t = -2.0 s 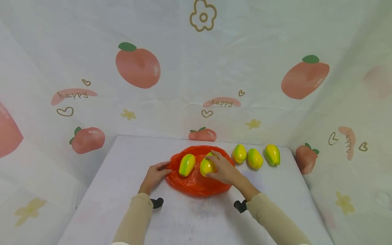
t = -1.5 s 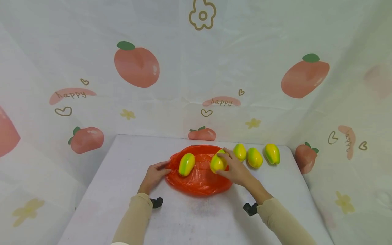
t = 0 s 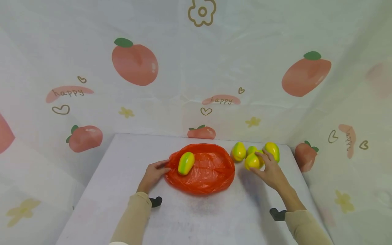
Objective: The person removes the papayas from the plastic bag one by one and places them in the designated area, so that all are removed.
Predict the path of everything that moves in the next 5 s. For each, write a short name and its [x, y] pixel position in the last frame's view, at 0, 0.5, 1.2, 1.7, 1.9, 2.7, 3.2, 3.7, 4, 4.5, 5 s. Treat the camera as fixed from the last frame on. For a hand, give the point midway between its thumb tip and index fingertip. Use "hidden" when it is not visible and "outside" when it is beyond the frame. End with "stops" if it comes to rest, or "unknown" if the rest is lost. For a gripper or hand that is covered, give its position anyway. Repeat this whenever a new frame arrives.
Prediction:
yellow-green papaya: [254, 161] [262, 166] [264, 173] stops
right hand: [253, 162] [261, 167] [263, 173] [262, 174] [262, 174] [261, 167] [250, 162] [240, 162] [233, 162] [220, 158] unknown

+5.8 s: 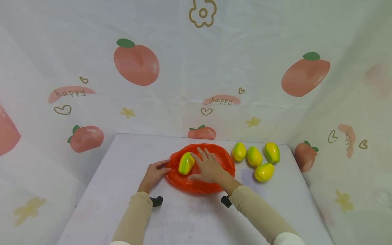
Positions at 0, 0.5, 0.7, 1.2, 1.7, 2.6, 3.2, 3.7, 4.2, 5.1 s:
yellow papaya with green stripe: [186, 163] [186, 163] [185, 164] [186, 164] [187, 164] [188, 160] [191, 156] [196, 157] [203, 158] [219, 159]
right hand: [187, 166] [181, 166] [178, 166] [179, 168] [180, 168] [182, 165] [186, 161] [191, 160] [198, 162] [215, 163]

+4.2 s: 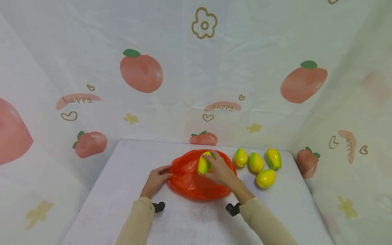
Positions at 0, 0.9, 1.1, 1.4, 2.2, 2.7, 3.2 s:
yellow papaya with green stripe: [205, 163] [221, 164] [226, 165] [233, 166] [246, 175] [246, 179] [245, 179]
right hand: [200, 166] [216, 167] [221, 168] [230, 169] [243, 177] [242, 182] [242, 182]

